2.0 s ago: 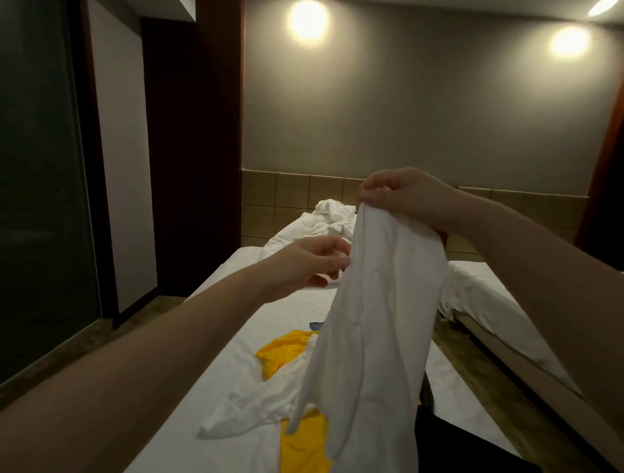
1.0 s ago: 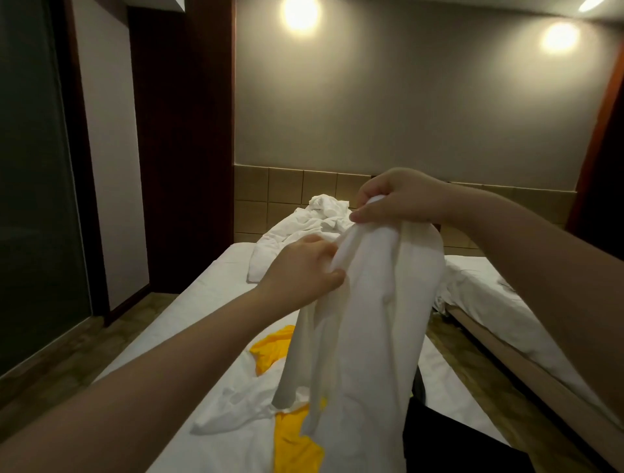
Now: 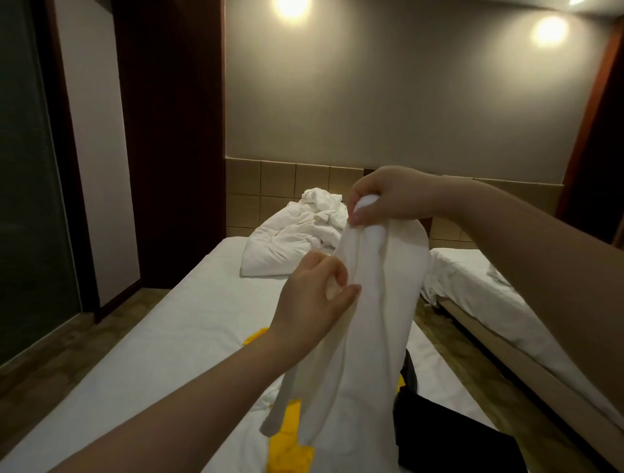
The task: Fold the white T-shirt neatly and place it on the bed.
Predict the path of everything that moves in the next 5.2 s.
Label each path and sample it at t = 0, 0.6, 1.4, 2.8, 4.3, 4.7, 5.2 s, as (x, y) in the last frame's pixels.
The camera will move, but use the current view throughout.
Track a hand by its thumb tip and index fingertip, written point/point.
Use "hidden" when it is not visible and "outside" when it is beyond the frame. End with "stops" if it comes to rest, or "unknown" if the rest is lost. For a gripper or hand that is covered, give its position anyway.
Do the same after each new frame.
white T-shirt: (363, 341) (364, 342) (338, 296) (363, 326) (321, 348) (354, 354) (343, 345)
left hand: (356, 283)/(344, 286) (346, 296)/(331, 292) (299, 186)/(300, 202) (293, 269)/(295, 281) (222, 178)/(224, 190) (241, 173)/(231, 199) (244, 217)/(233, 220)
right hand: (344, 220)/(345, 220) (346, 218)/(349, 218) (394, 158)/(394, 148) (409, 198)/(410, 189) (430, 169)/(421, 164) (447, 157)/(442, 158) (425, 160)/(427, 156)

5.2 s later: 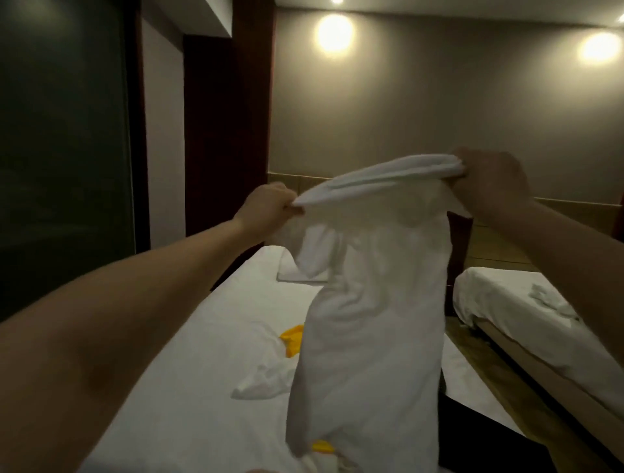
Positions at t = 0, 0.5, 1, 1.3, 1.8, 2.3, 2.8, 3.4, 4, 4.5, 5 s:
white T-shirt: (375, 312) (368, 309) (368, 287) (364, 264) (369, 244) (350, 454) outside outside outside outside outside
left hand: (302, 209)/(293, 212) (302, 217)/(298, 213) (307, 226)/(303, 217) (316, 196)/(314, 193) (308, 221)/(298, 221) outside outside outside outside outside outside
right hand: (445, 166)/(448, 164) (429, 198)/(432, 184) (404, 199)/(409, 194) (400, 189)/(409, 186) (406, 226)/(415, 220) outside outside outside outside outside outside

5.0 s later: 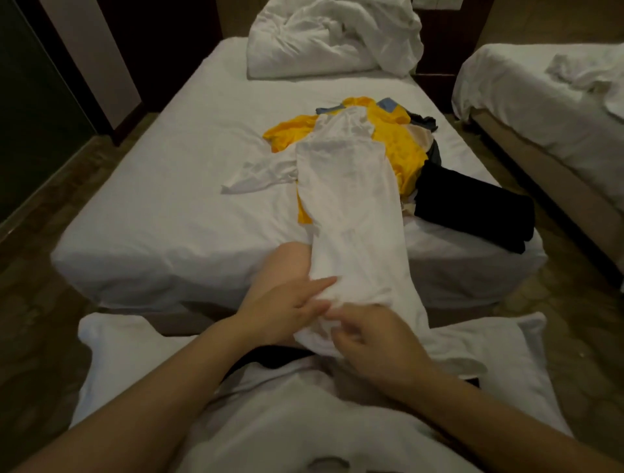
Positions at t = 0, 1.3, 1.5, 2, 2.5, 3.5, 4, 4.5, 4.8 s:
white T-shirt: (359, 249) (348, 264) (344, 262) (340, 262) (342, 256) (350, 256) (349, 288) (351, 208) (359, 193)
left hand: (330, 300)/(338, 274) (315, 281)/(318, 281) (307, 277)/(299, 266) (297, 313)/(303, 298) (303, 325)/(299, 319) (300, 330)/(316, 314) (304, 359)/(315, 352) (317, 285)/(313, 251) (310, 219)/(338, 213)
right hand: (326, 321)/(314, 314) (309, 232)/(309, 224) (299, 218)/(290, 206) (303, 224)/(314, 203) (356, 295)/(352, 271) (438, 334)/(430, 332) (463, 383)/(463, 368) (499, 223)/(455, 217) (428, 173)/(430, 164)

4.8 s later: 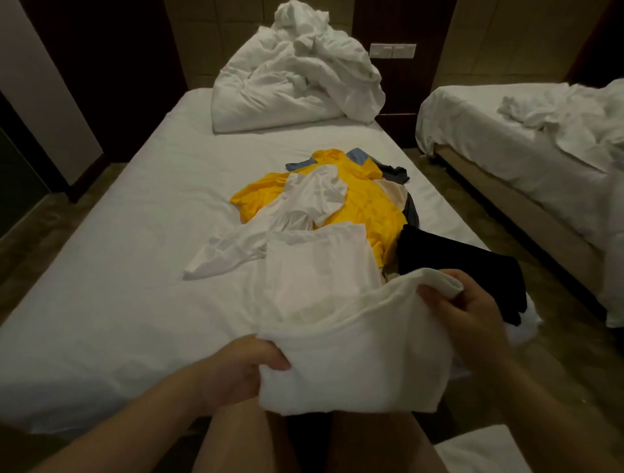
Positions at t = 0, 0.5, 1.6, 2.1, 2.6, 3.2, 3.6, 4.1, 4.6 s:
white T-shirt: (341, 327) (326, 314) (327, 309) (326, 311) (323, 302) (314, 327) (313, 369) (310, 361) (312, 328)
left hand: (282, 384)/(318, 355) (288, 252)/(299, 256) (293, 243)/(306, 253) (275, 255)/(267, 256) (292, 353)/(267, 333) (239, 389)/(250, 381) (231, 456)/(237, 445) (225, 444)/(243, 425) (245, 294)/(247, 301)
right hand: (419, 288)/(420, 283) (349, 229)/(352, 233) (352, 228)/(352, 231) (358, 239)/(367, 242) (378, 354)/(392, 336) (387, 383)/(386, 369) (403, 439)/(403, 442) (402, 417)/(398, 412) (371, 285)/(367, 287)

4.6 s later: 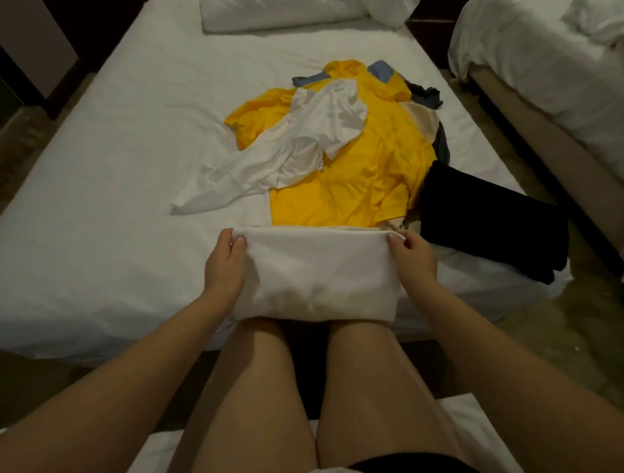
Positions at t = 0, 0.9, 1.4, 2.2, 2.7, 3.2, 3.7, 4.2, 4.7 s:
white T-shirt: (317, 274) (315, 277) (315, 266) (458, 225) (459, 224) (488, 221) stops
white T-shirt: (283, 148) (283, 148) (283, 148) (283, 148) (283, 148) (283, 148) (282, 159) (289, 156) (293, 133)
left hand: (240, 236)/(243, 244) (257, 243)/(241, 257) (287, 246)/(265, 238) (446, 188)/(445, 162) (449, 189)/(436, 162) (419, 169)/(400, 146) (291, 167)/(274, 156) (256, 174)/(251, 177) (221, 102)/(221, 109)
right hand: (390, 232)/(385, 234) (370, 247)/(379, 256) (379, 243)/(388, 235) (544, 215)/(555, 209) (533, 206)/(555, 184) (453, 166)/(462, 152) (316, 162)/(311, 143) (326, 147)/(319, 143) (374, 38)/(367, 27)

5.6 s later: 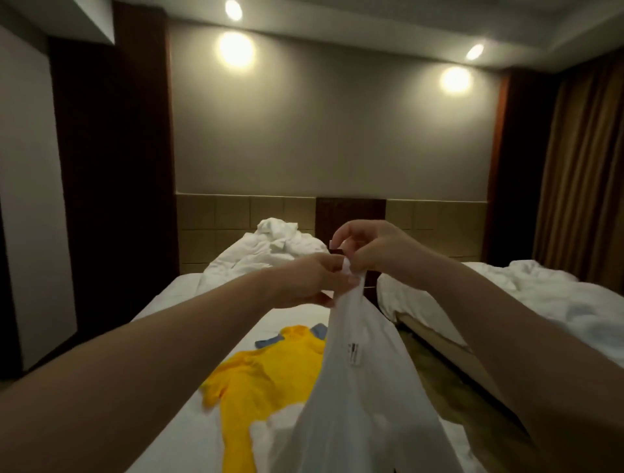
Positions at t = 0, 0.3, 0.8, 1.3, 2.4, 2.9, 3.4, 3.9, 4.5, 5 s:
white T-shirt: (361, 395) (385, 404) (359, 361) (303, 332) (256, 387) (248, 397) (234, 401) (182, 423) (181, 428) (194, 416)
left hand: (356, 282)/(365, 275) (383, 246)/(388, 243) (363, 201)/(357, 205) (276, 104)/(259, 118) (151, 222)/(154, 238) (173, 262)/(172, 274) (155, 270)/(161, 274) (172, 269)/(176, 271) (214, 286)/(215, 284) (196, 276)/(197, 276)
right hand: (355, 266)/(333, 251) (374, 222)/(374, 208) (354, 206)/(358, 203) (307, 265)/(301, 259) (323, 258)/(315, 272) (315, 264)/(308, 270) (284, 278)/(282, 280) (279, 285)/(275, 289) (226, 374)/(209, 364) (280, 374)/(277, 373)

